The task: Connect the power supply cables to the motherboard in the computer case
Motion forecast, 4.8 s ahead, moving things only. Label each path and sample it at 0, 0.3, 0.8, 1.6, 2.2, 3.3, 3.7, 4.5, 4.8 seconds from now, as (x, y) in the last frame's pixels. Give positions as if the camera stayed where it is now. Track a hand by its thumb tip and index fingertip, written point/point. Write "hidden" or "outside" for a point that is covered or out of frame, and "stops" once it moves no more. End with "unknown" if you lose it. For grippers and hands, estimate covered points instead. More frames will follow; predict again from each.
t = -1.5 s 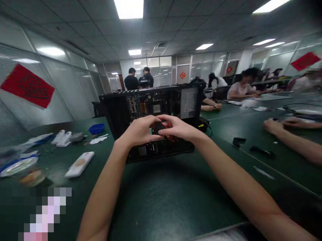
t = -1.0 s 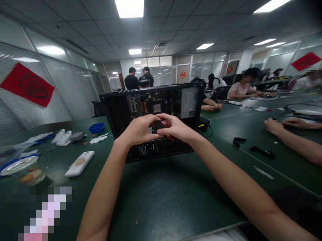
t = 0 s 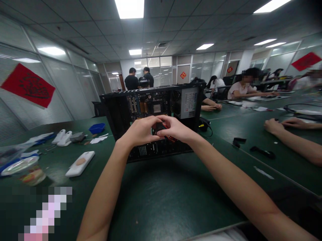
left hand: (162, 137)/(164, 125) (163, 138)/(164, 125) (161, 137)/(164, 125) (162, 137)/(165, 125) (163, 137)/(163, 124) (159, 121)/(161, 117) (155, 122)/(157, 118) (151, 124)/(151, 123) (153, 125)/(154, 123)
right hand: (158, 135)/(151, 120) (158, 133)/(152, 122) (157, 136)/(151, 121) (158, 135)/(151, 120) (160, 135)/(154, 121) (159, 119)/(157, 110) (164, 125)/(157, 115) (167, 127)/(168, 129) (166, 129)/(167, 129)

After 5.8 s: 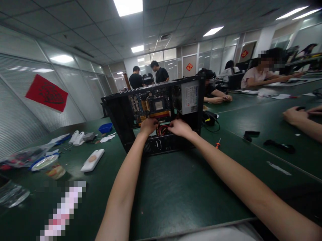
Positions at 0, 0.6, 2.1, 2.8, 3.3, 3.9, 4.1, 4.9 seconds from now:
left hand: (158, 124)/(158, 122) (158, 124)/(157, 123) (163, 131)/(159, 135) (163, 130)/(158, 134) (158, 122)/(156, 125) stops
right hand: (168, 128)/(170, 129) (167, 128)/(169, 128) (167, 123)/(164, 122) stops

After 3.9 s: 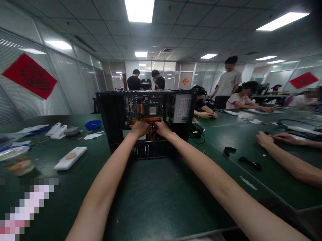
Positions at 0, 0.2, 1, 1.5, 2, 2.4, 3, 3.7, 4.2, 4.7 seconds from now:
left hand: (150, 128)/(148, 129) (150, 128)/(149, 129) (150, 128)/(150, 129) (149, 129)/(150, 129) (150, 129)/(150, 128) (150, 129)/(150, 128) (150, 129)/(150, 127) (150, 129)/(150, 128) (150, 128)/(151, 127) (147, 139)/(142, 144)
right hand: (157, 129)/(154, 127) (157, 128)/(154, 127) (158, 128)/(155, 128) (158, 128)/(156, 129) (158, 128)/(156, 128) (158, 128)/(156, 128) (158, 128)/(156, 128) (158, 128)/(157, 128) (157, 127)/(156, 127) (163, 143)/(166, 141)

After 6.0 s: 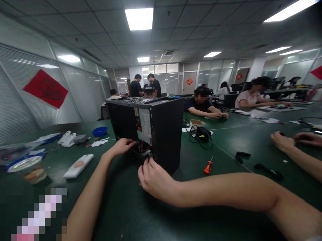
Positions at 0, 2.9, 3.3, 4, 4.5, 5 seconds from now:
black open computer case: (148, 134) hidden (143, 139) (152, 133) (151, 129) (150, 130)

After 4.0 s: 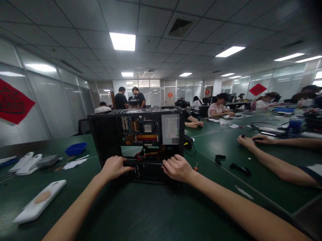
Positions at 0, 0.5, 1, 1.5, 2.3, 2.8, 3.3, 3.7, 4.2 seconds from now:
multicolored power cable bundle with connector: (149, 153) (149, 153) (149, 153) (149, 153) (136, 149) (136, 145) (136, 147) (136, 147) (135, 141)
left hand: (133, 166)/(127, 164) (136, 163)/(130, 161) (134, 169)/(128, 168) (136, 163)/(138, 163) (134, 142)/(130, 145) (132, 141)/(131, 140) (129, 138)/(128, 137) (130, 137)/(128, 139) (128, 131)/(126, 134)
right hand: (162, 165)/(165, 164) (167, 154)/(170, 154) (165, 157)/(170, 156) (161, 156)/(166, 158) (151, 149)/(148, 146) (155, 157)/(156, 159) (149, 140)/(148, 141) (149, 139)/(149, 137) (150, 154)/(153, 154)

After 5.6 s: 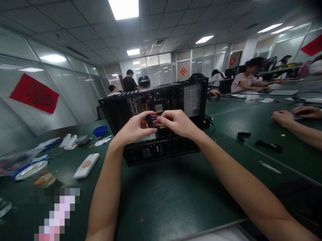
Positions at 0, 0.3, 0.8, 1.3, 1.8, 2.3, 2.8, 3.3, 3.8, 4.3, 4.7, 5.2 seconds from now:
multicolored power cable bundle with connector: (156, 120) (156, 121) (155, 123) (155, 123) (156, 124) (158, 121) (160, 119) (164, 122) (160, 125) (163, 130) stops
left hand: (158, 131)/(158, 115) (158, 132)/(158, 115) (157, 134)/(158, 118) (159, 136)/(159, 119) (160, 135)/(159, 123) (160, 132)/(158, 116) (161, 127)/(158, 113) (157, 122)/(159, 117) (154, 121)/(154, 119) (156, 126)/(156, 126) stops
right hand: (157, 119)/(160, 126) (156, 119)/(160, 127) (155, 121)/(157, 126) (155, 121)/(157, 127) (154, 125)/(160, 130) (155, 125)/(155, 120) (157, 125)/(155, 115) (158, 118)/(160, 112) (162, 122)/(154, 115) (170, 125)/(168, 126) (170, 127)/(169, 127) (169, 129)/(168, 129)

